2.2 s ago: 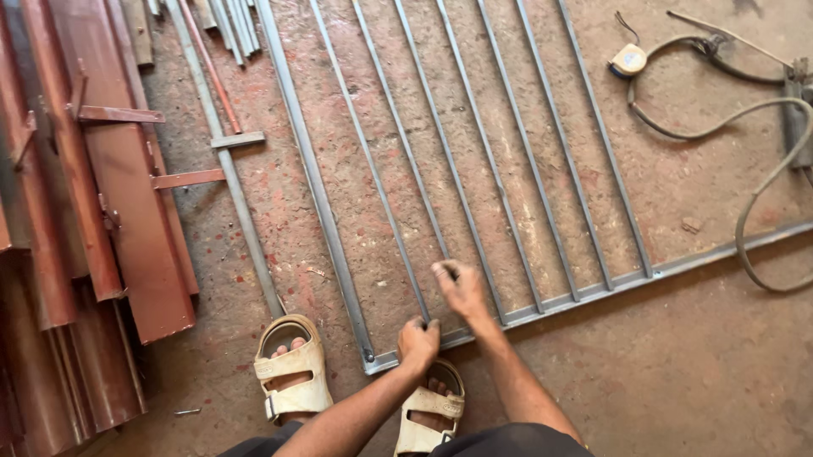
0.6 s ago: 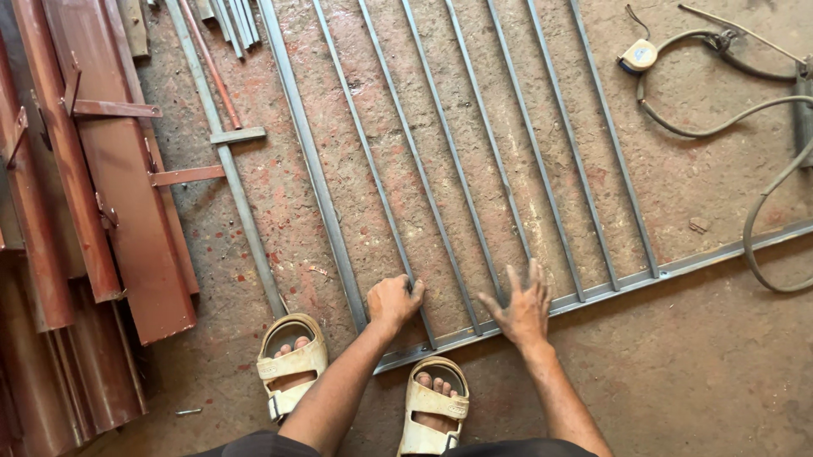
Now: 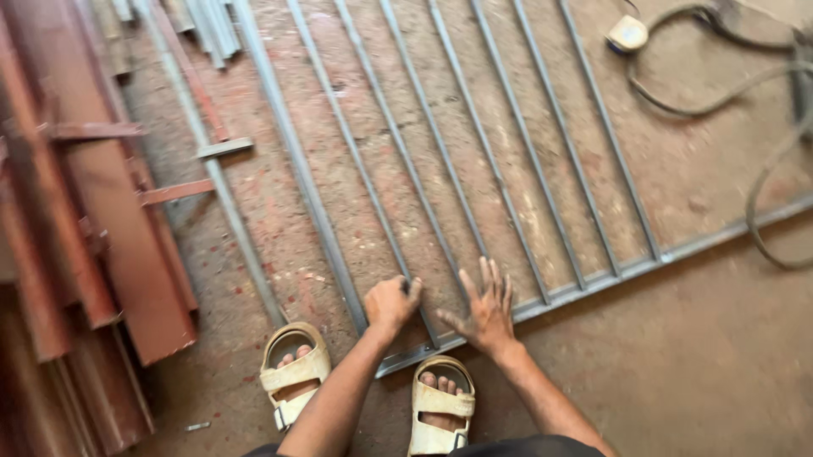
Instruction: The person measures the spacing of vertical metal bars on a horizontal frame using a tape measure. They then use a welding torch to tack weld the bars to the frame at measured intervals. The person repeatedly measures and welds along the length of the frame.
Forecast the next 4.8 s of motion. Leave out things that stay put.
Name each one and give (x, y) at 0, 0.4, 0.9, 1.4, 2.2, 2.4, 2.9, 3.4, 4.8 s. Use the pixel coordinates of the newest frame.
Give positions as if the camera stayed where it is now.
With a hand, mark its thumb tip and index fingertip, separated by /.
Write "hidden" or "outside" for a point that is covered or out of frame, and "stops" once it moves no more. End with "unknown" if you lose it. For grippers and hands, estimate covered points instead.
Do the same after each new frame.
tape measure: (626, 34) hidden hidden hidden (603, 77) (602, 89) (602, 127) (703, 180) outside
thin square steel bar: (567, 135) (567, 135) (567, 135) (567, 135) (567, 135) (567, 135) (567, 135) (567, 135) (654, 202)
thin square steel bar: (363, 174) (343, 167) stops
left hand: (419, 280)/(405, 289) (433, 240)/(412, 228) (489, 180)/(463, 151) (475, 185)/(457, 154) (474, 186)/(458, 159) (481, 192)/(463, 169) (484, 197)/(470, 165) (515, 191)/(494, 171) (654, 231)/(629, 238)
right hand: (437, 317)/(460, 269) (508, 264)/(544, 238) (503, 211)/(541, 180) (578, 93)/(617, 71) (582, 140)/(604, 112) (591, 147)/(613, 119) (593, 147)/(615, 128) (659, 185)/(668, 190) outside

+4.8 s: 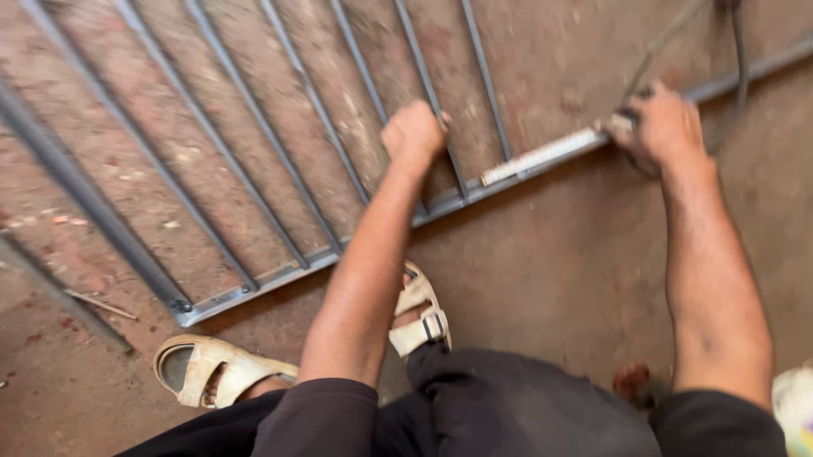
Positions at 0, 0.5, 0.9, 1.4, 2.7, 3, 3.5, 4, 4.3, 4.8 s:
tape measure: (622, 124) (608, 120) (601, 123) (593, 113) (584, 121) (599, 112) (552, 129) (546, 129) (552, 131) (554, 132)
thin square steel bar: (424, 83) (399, 20) (408, 73) (415, 88) (423, 92) (417, 97) (435, 114) stops
thin square steel bar: (371, 89) (371, 89) (371, 89) (371, 89) (371, 89) (371, 89) (385, 117) stops
left hand: (446, 113)/(424, 120) (444, 110)/(428, 115) (436, 116)/(419, 121) (428, 108)/(416, 114) (431, 110)/(415, 115) (429, 111)/(414, 119) (403, 134)/(385, 144) stops
right hand: (601, 126)/(622, 112) (581, 128)/(602, 114) (579, 130)/(597, 113) (566, 126)/(588, 106) (559, 133)/(584, 111) (569, 126)/(588, 109) (528, 142)/(547, 122) (521, 143)/(543, 124) (525, 144)/(547, 126) (528, 144)/(549, 128)

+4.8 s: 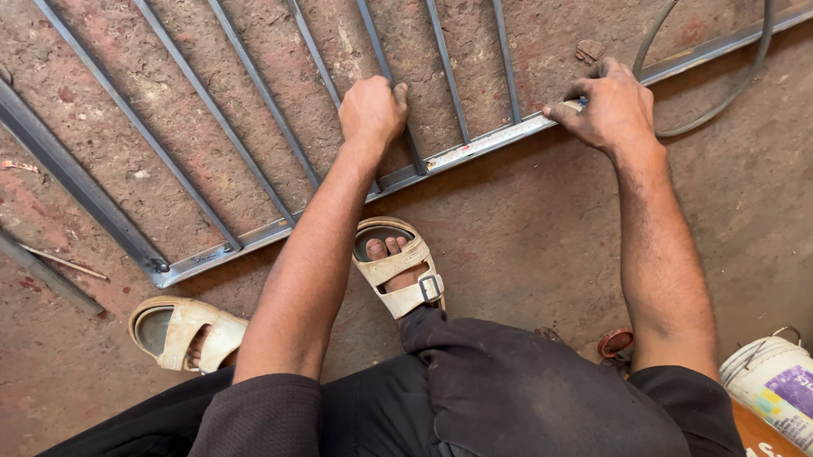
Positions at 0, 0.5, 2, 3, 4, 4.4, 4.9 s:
tape measure: (574, 105) (581, 127) (594, 95) (526, 122) (519, 121) stops
thin square steel bar: (387, 74) (392, 77) (406, 78) (396, 77) (387, 75) stops
left hand: (405, 85)/(385, 98) (409, 89)/(393, 103) (421, 81)/(404, 101) (409, 83)/(392, 94) (403, 86)/(387, 98) stops
right hand: (544, 116)/(569, 100) (547, 134)/(574, 122) (557, 107)/(574, 94) (509, 131)/(522, 114) (504, 132)/(517, 118) stops

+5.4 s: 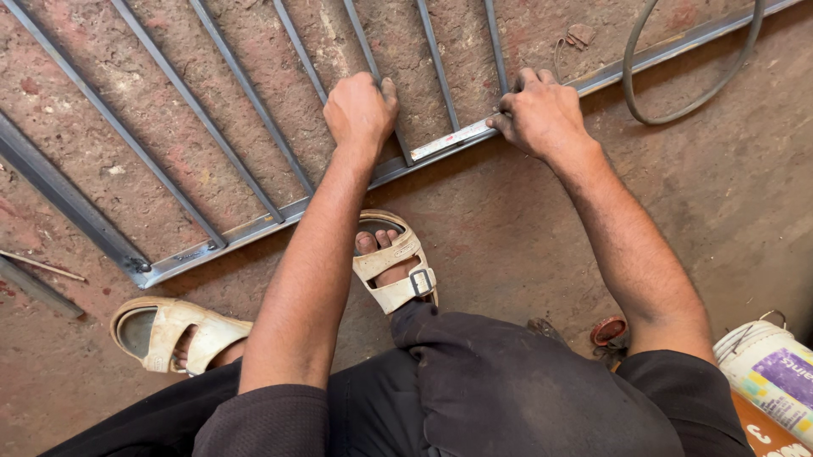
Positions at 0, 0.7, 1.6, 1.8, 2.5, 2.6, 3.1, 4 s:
tape measure: (506, 119) (490, 136) (460, 146) (458, 146) (458, 147) (458, 145) (458, 146) (427, 164)
thin square steel bar: (375, 70) (374, 98) stops
thin square steel bar: (314, 79) (314, 101) (323, 110) (322, 111) (326, 110) (326, 109) (328, 111) (350, 109)
thin square steel bar: (257, 105) (257, 105) (257, 105) (257, 105) (257, 105) (257, 105) (257, 105) (293, 137)
left hand: (386, 80)/(372, 96) (354, 72)/(328, 91) (340, 101)/(330, 116) (338, 101)/(331, 119) (339, 104)/(329, 120) (339, 104)/(330, 120) (341, 103)/(332, 120) (302, 110)/(289, 121)
right hand: (490, 129)/(506, 111) (471, 142)/(484, 129) (442, 154)/(457, 140) (442, 155)/(455, 141) (441, 156)/(455, 142) (441, 156)/(454, 142) (442, 155)/(455, 141) (411, 173)/(424, 158)

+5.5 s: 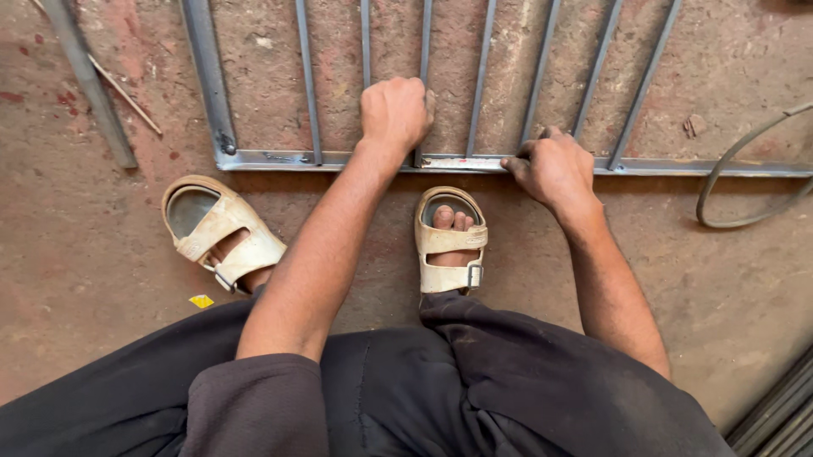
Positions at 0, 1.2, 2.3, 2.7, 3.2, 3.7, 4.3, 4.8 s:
tape measure: (523, 160) (524, 163) (527, 166) (528, 166) (527, 164) (529, 163) (534, 162) (487, 154)
thin square steel bar: (423, 79) (424, 84) (430, 86) (429, 87) (428, 86) (429, 87) (426, 88) (404, 68)
left hand: (429, 92)/(414, 101) (428, 99)/(411, 105) (436, 95)/(415, 104) (436, 93)/(415, 104) (434, 93)/(413, 102) (435, 97)/(413, 108) (442, 97)/(409, 107) (386, 85)/(362, 84)
right hand: (504, 164)/(520, 156) (506, 166)/(520, 157) (507, 169)/(525, 160) (507, 169)/(525, 159) (507, 167)/(524, 158) (508, 168)/(526, 157) (513, 165)/(530, 156) (465, 159)/(482, 149)

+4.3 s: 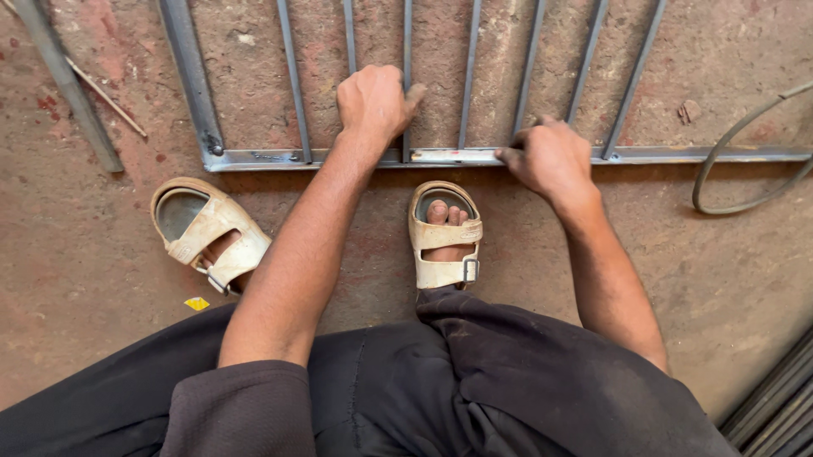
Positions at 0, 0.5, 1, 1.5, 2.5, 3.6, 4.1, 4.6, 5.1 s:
tape measure: (517, 152) (470, 145) (464, 144) (463, 145) (460, 143) (403, 142) stops
thin square steel bar: (408, 76) (385, 50) stops
thin square steel bar: (352, 58) (356, 69) (351, 71) (350, 73) (347, 73) (328, 60) stops
thin square steel bar: (295, 83) (295, 83) (295, 83) (295, 83) (295, 83) (264, 81) (263, 85) stops
left hand: (425, 87)/(391, 97) (367, 74)/(343, 73) (361, 72)/(342, 76) (359, 70)/(343, 76) (358, 71)/(344, 80) (305, 68)/(287, 64) (295, 65)/(281, 67) (301, 63)/(288, 63) (300, 62)/(291, 69)
right hand: (496, 156)/(513, 147) (448, 150)/(465, 140) (443, 150)/(462, 140) (441, 151)/(460, 143) (439, 151)/(458, 142) (381, 150)/(402, 140) stops

